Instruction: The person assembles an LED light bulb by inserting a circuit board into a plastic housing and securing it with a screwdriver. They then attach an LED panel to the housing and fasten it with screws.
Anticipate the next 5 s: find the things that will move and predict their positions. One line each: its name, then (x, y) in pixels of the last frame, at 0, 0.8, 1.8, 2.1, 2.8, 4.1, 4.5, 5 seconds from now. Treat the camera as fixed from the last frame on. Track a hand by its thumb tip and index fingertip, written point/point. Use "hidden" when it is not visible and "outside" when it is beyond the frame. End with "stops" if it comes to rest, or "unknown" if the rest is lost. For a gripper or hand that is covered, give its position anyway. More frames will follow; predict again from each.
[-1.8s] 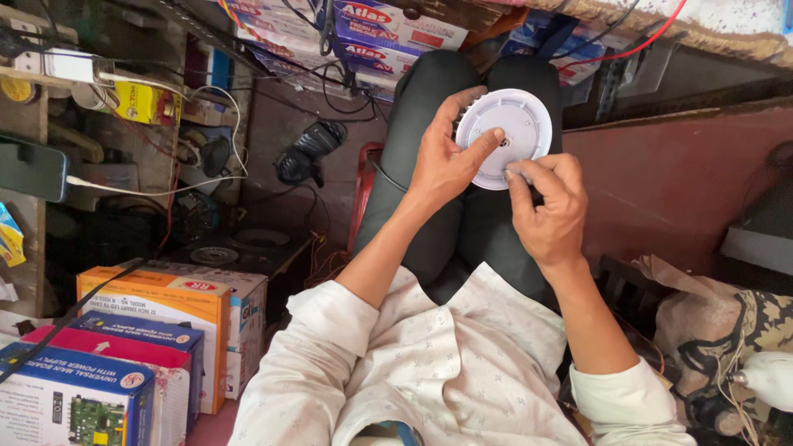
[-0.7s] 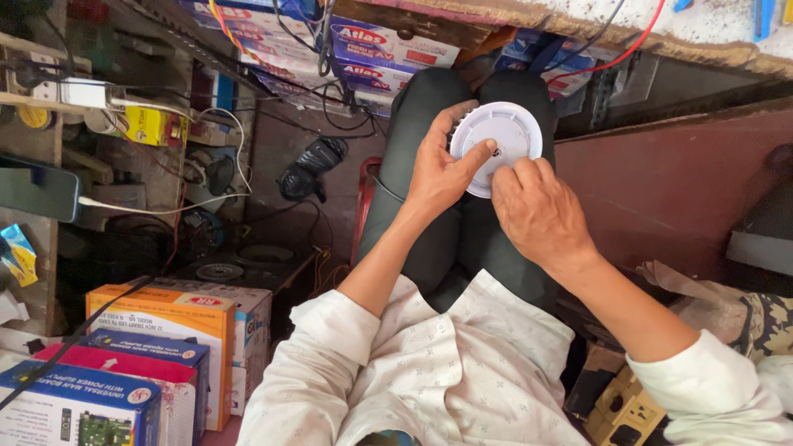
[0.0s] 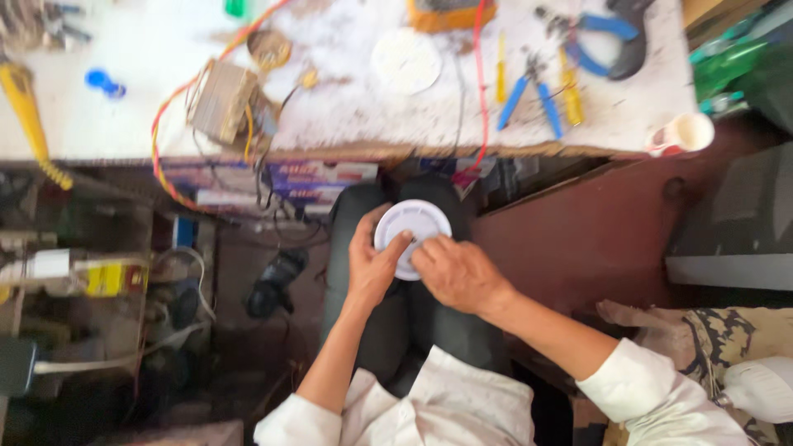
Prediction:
white round plastic bulb housing: (413, 238) (407, 231) (412, 223) (412, 218) (410, 223) (403, 224) stops
green-handled screwdriver: (235, 6) (235, 6) (235, 6) (235, 6) hidden (435, 214) (419, 214) (415, 215)
left hand: (408, 235)/(390, 208) (403, 224)/(389, 203) (406, 216)/(390, 196) (405, 211)/(390, 191) (402, 219)/(386, 197) stops
right hand: (421, 269)/(427, 266) (570, 116)/(589, 117) (511, 62)/(498, 52) (416, 15)/outside (474, 54)/(489, 21) (421, 215)/(428, 206) (406, 215)/(418, 205) (416, 216)/(415, 204)

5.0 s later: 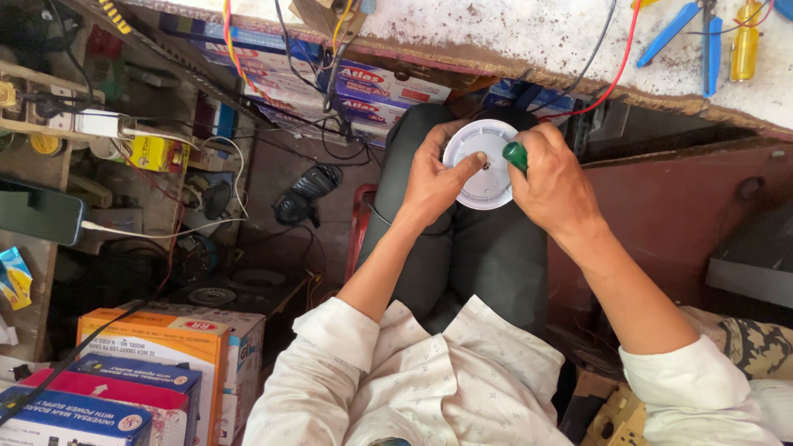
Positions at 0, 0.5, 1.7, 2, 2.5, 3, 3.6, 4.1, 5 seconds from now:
green-handled screwdriver: (514, 155) (511, 162) (518, 165) (558, 2) outside hidden hidden hidden hidden
right hand: (511, 157)/(514, 143) (513, 167)/(509, 146) (512, 173)/(517, 147) (534, 10)/outside outside unknown

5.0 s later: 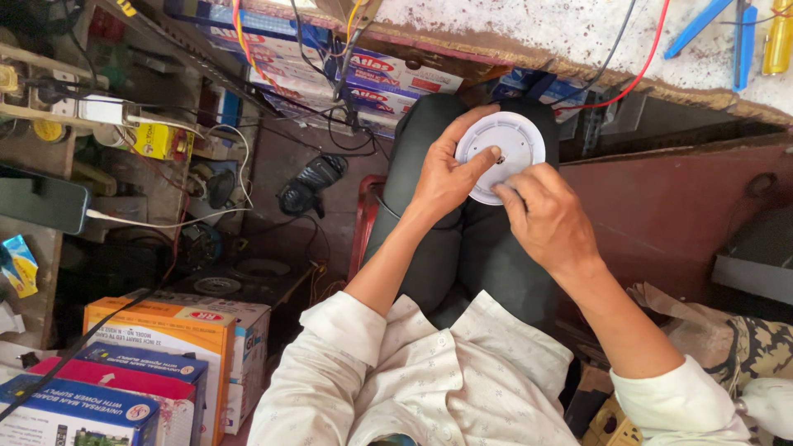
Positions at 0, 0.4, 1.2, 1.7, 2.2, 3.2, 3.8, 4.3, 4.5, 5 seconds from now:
round white LED panel: outside outside outside outside outside (506, 164) (504, 160) (505, 157) (507, 156) (511, 153)
left hand: (498, 153)/(494, 110) (500, 153)/(498, 110) (501, 153)/(498, 110) (501, 157)/(498, 116) (499, 151)/(497, 109) (455, 122)/(493, 110) stops
right hand: (499, 191)/(509, 181) (502, 202)/(501, 185) (524, 31)/(526, 24) outside (584, 5)/outside (491, 195)/(517, 127) (487, 190)/(521, 123) (486, 185)/(524, 120) (487, 183)/(528, 120) (489, 179)/(531, 116)

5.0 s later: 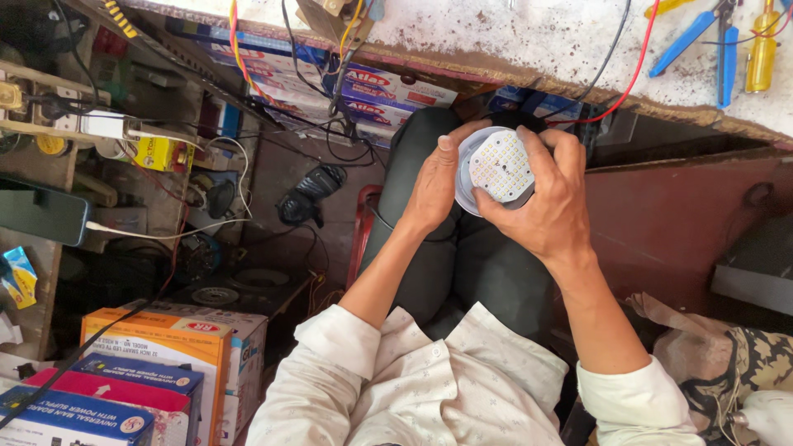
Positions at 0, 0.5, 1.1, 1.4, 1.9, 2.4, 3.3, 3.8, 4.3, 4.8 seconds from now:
round white LED panel: (502, 166) (502, 166) (504, 164) (499, 169) (509, 170) (535, 171) (496, 173) (495, 169) (495, 170) (492, 175)
left hand: (445, 136)/(485, 124) (446, 137)/(485, 125) (449, 137)/(485, 125) (449, 137)/(486, 125) (463, 153)/(484, 126) (472, 181)/(484, 123) (460, 168)/(484, 125) stops
right hand: (481, 191)/(521, 130) (484, 194)/(514, 132) (483, 191)/(520, 134) (480, 196)/(514, 140) (498, 196)/(528, 143) (524, 198)/(552, 140) (477, 197)/(519, 145) (475, 194)/(515, 141) (475, 194)/(512, 140) (477, 202)/(506, 146)

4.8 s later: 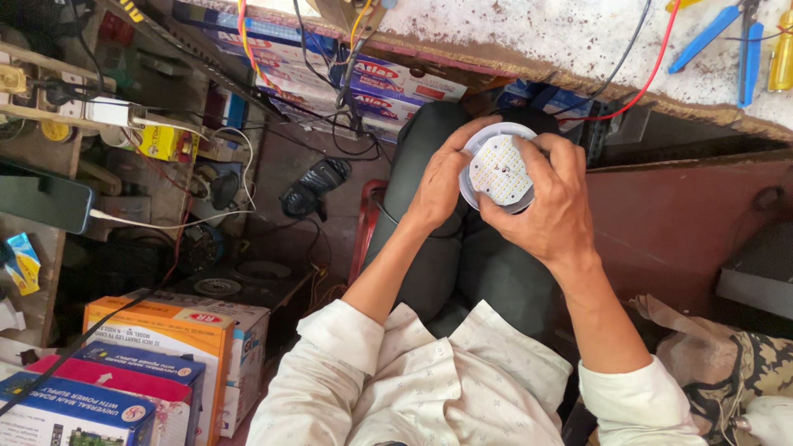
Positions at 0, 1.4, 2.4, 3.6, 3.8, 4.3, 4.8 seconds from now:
left hand: (464, 160)/(492, 122) (462, 160)/(493, 124) (462, 158)/(493, 124) (482, 171)/(495, 118) stops
right hand: (485, 197)/(516, 141) (486, 198)/(519, 146) (475, 195)/(523, 143) (499, 201)/(547, 143) (516, 200)/(554, 155) (499, 205)/(539, 161) (535, 184)/(553, 157)

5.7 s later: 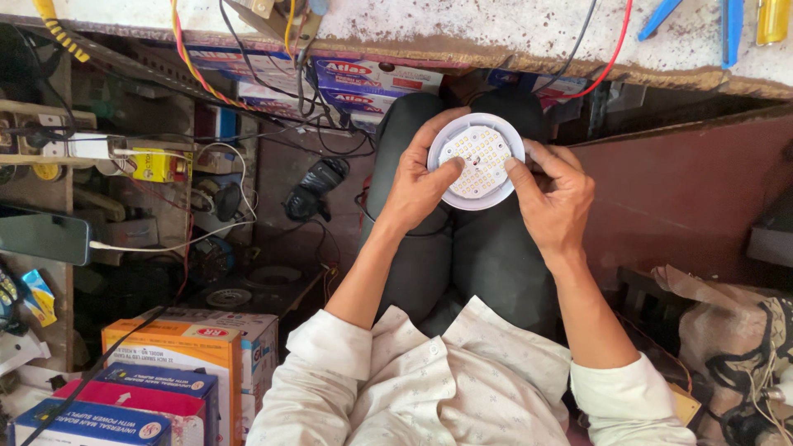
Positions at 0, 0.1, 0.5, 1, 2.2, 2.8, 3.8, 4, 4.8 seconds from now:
right hand: (510, 161)/(520, 140) (510, 160)/(520, 140) (507, 160)/(519, 140) (511, 162)/(524, 142) outside (500, 155)/(507, 146) (491, 153)/(496, 142) (496, 149)/(504, 138) (496, 145)/(503, 124)

